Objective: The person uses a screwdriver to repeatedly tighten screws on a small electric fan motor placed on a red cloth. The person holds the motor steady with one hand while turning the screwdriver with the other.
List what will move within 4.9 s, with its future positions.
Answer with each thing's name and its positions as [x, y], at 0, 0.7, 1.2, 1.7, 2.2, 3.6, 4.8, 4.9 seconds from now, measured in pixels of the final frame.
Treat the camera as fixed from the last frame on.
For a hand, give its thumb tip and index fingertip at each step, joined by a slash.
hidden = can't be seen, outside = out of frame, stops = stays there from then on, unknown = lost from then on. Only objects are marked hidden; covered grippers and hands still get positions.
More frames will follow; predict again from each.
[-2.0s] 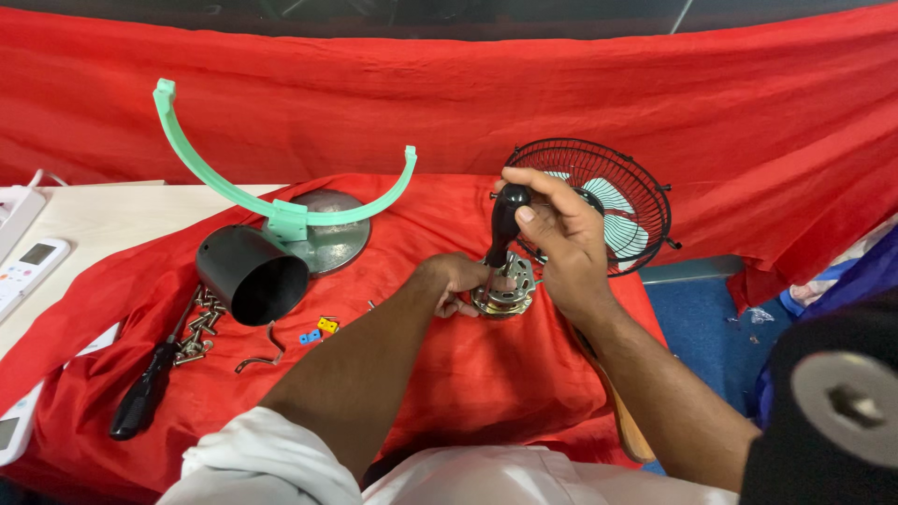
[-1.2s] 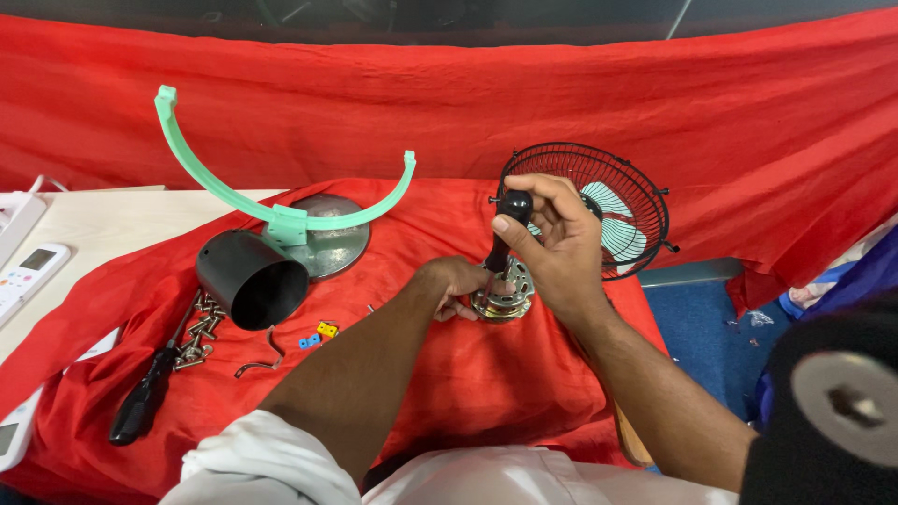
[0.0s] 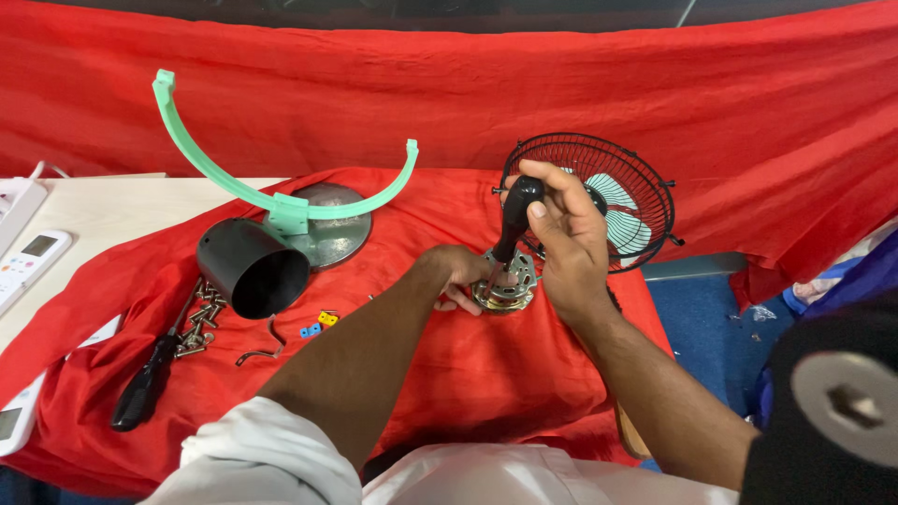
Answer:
right hand: [532, 205]/[525, 167] [496, 217]/[508, 185] [499, 222]/[503, 186] [495, 221]/[498, 189] [496, 221]/[499, 190] [517, 213]/[507, 179] [506, 216]/[503, 183] [498, 218]/[503, 187]

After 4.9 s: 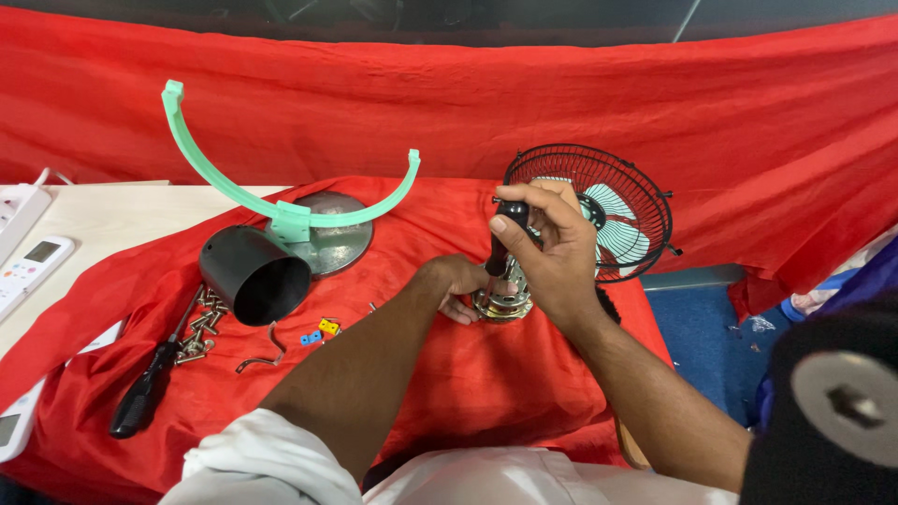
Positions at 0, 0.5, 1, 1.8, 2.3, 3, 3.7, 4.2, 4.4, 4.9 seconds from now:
right hand: [497, 223]/[502, 192] [501, 221]/[503, 192] [502, 220]/[502, 192] [526, 213]/[508, 188] [530, 212]/[510, 187] [519, 216]/[508, 190] [498, 225]/[504, 193] stops

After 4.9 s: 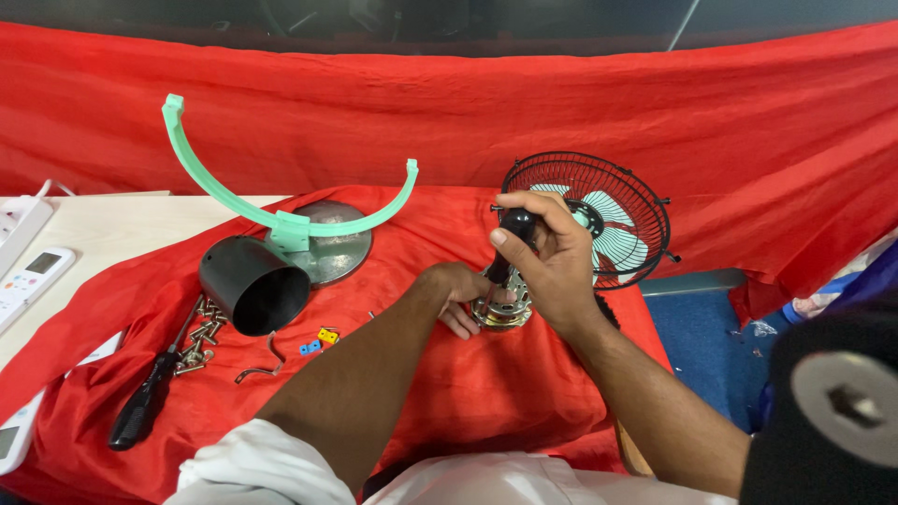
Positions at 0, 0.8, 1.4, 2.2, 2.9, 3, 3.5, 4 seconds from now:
black-handled screwdriver: [508, 247] [510, 245] [502, 244] [501, 242] [517, 226] [517, 229] [509, 241] [515, 244]
right hand: [496, 237]/[501, 204] [497, 232]/[503, 195] [494, 234]/[498, 195] [499, 230]/[501, 190] [534, 205]/[536, 168] [532, 208]/[534, 171] [523, 225]/[525, 188] [527, 233]/[536, 197]

